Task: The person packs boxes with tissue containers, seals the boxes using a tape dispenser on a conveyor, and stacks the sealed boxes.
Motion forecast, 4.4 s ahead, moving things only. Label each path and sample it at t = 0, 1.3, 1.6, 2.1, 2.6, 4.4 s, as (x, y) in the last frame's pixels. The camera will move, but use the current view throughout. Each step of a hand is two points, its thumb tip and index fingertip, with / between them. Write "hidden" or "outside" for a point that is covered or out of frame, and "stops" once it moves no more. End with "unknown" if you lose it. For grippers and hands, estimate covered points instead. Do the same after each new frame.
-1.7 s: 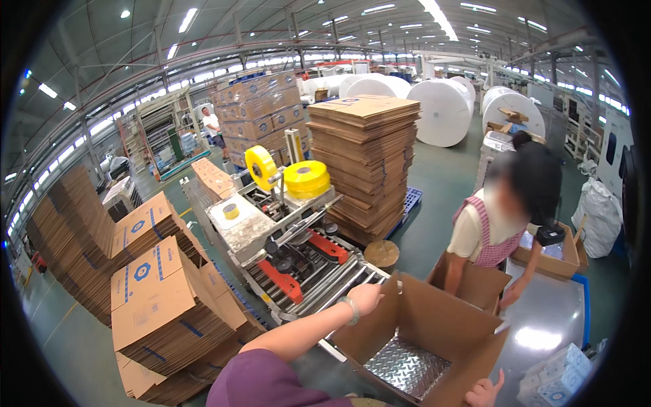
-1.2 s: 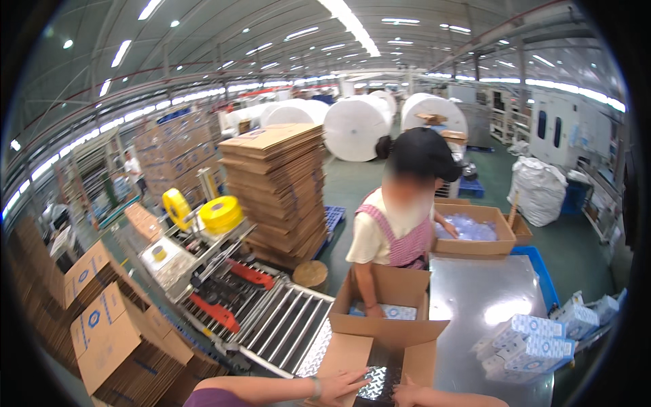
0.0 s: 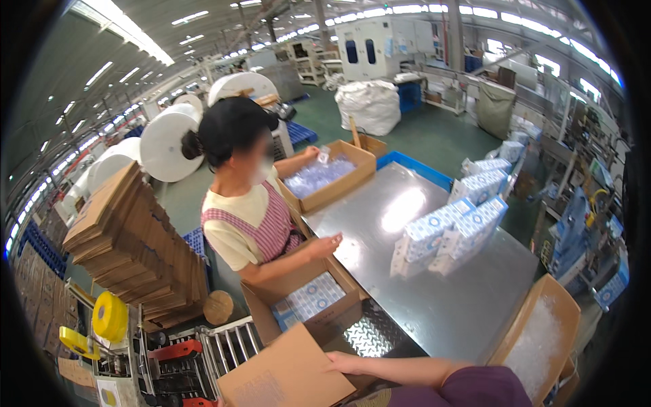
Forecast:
brown cardboard box: (285, 376) (360, 347) stops
blue and white tissue pack: (434, 228) (421, 229) (425, 217) (365, 350) (379, 371) (369, 365)
blue and white tissue pack: (474, 228) (478, 229) (482, 251) (436, 288) (356, 354) (354, 352)
left hand: (245, 390)/(236, 389) (412, 255)/(407, 232) (390, 257)/(392, 227) (342, 375)/(340, 357) (366, 391)/(360, 377) (388, 359)/(387, 349)
right hand: (318, 369)/(312, 367) (461, 254)/(468, 227) (474, 272)/(476, 238) (461, 276)/(447, 279) (359, 360)/(334, 357) unknown

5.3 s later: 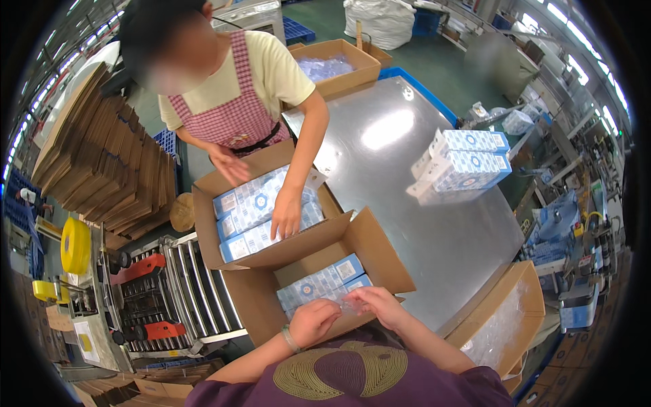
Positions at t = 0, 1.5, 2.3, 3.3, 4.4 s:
blue and white tissue pack: (470, 170) (476, 167) (412, 182) (331, 307) hidden
blue and white tissue pack: (470, 142) (470, 142) (441, 150) (313, 262) hidden
blue and white tissue pack: hidden (511, 116) (511, 116) (511, 116) (490, 176)
blue and white tissue pack: hidden (520, 108) (520, 108) (520, 108) (465, 137)
left hand: (337, 316)/(339, 312) (341, 294)/(341, 292) (386, 208)/(404, 178) (340, 321)/(328, 295) (421, 235)/(438, 217)
right hand: (354, 298)/(346, 298) (478, 181)/(477, 156) (422, 174)/(430, 141) (313, 271)/(292, 267) (460, 154)/(469, 128)

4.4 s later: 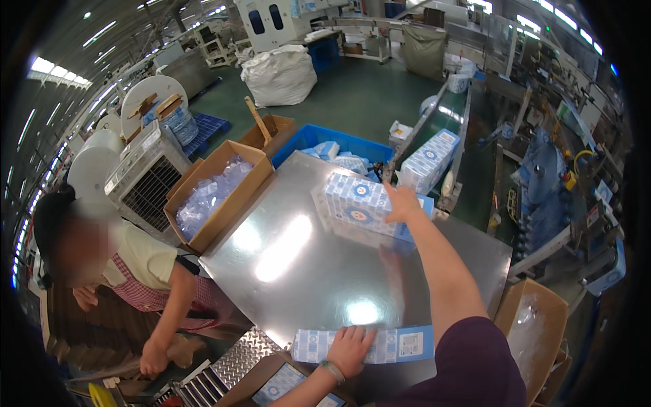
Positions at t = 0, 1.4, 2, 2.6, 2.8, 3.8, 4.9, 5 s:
brown cardboard box: (285, 387) (285, 387) (277, 401) outside outside outside outside outside
blue and white tissue pack: (363, 344) outside outside hidden hidden hidden hidden hidden
blue and white tissue pack: (376, 206) outside outside outside outside hidden hidden hidden
left hand: (358, 352)/(370, 328) outside outside outside outside outside unknown
right hand: (383, 221)/(382, 182) (280, 391)/(261, 391) (321, 376)/(324, 367) outside outside outside/(203, 404) outside outside

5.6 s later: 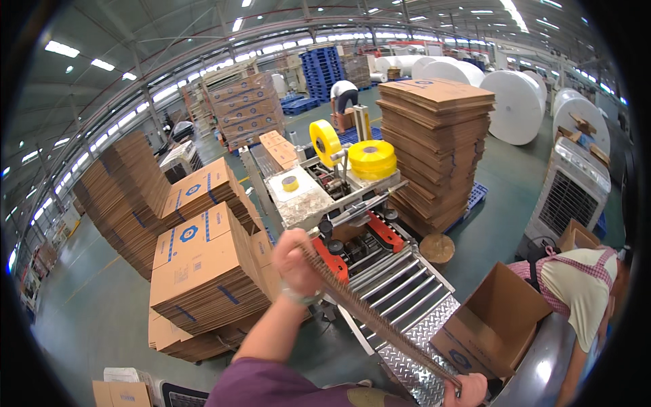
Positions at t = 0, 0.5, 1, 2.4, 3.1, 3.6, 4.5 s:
brown cardboard box: (376, 321) (447, 357) (465, 366) (392, 340) (463, 392) (434, 381) (432, 383)
left hand: (304, 258)/(312, 251) (442, 325)/(447, 299) (441, 314)/(435, 313) (373, 304)/(374, 304) (448, 370)/(452, 352) (401, 343)/(398, 336) outside/(546, 406)
right hand: (445, 384)/(454, 376) (473, 394)/(488, 377) outside (464, 387)/(463, 392) (416, 384)/(425, 374) outside unknown

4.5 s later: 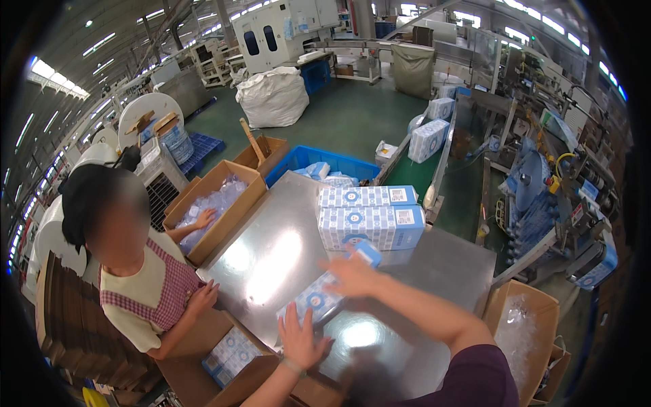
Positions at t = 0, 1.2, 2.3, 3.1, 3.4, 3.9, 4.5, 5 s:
blue and white tissue pack: (328, 289) outside outside stops
blue and white tissue pack: (371, 228) (310, 357) (296, 398) stops
small clear plastic hooks: hidden hidden hidden hidden (480, 387) (490, 401) outside outside
left hand: (325, 341)/(308, 312) outside outside outside outside outside outside outside
right hand: (336, 290)/(328, 262) (334, 359)/(327, 347) (493, 360)/(505, 355) (461, 382)/(461, 383) (479, 385)/(480, 384) (491, 393)/(493, 395) outside outside

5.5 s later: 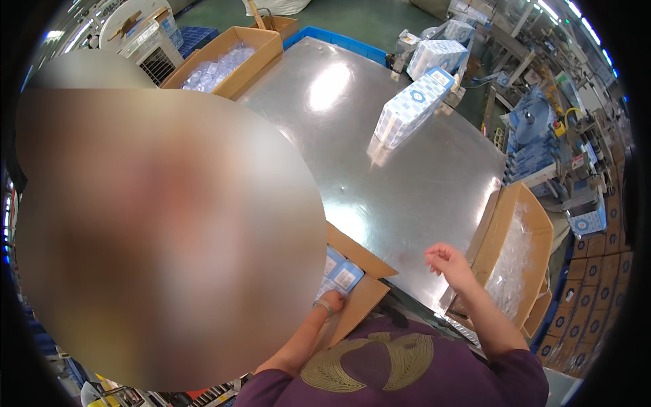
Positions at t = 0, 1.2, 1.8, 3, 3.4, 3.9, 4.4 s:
blue and white tissue pack: (412, 107) (395, 148) (321, 162) (325, 294) (330, 277) stops
blue and white tissue pack: (437, 58) (437, 58) (411, 110) (264, 278) (274, 270) hidden hidden
blue and white tissue pack: (458, 32) (458, 32) (458, 32) (458, 32) (405, 113) (384, 149) (369, 124)
blue and white tissue pack: hidden outside outside outside outside (450, 58) (450, 126)
left hand: (344, 300)/(341, 299) (375, 179)/(368, 139) (294, 224)/(262, 189) (324, 303)/(312, 294) (316, 244)/(315, 234) (353, 203)/(361, 168) (306, 235)/(266, 203)
right hand: (428, 256)/(426, 252) (385, 147)/(369, 116) (382, 140)/(386, 99) (294, 253)/(282, 249) (399, 128)/(379, 110) (413, 95)/(403, 68) (417, 157)/(431, 123)

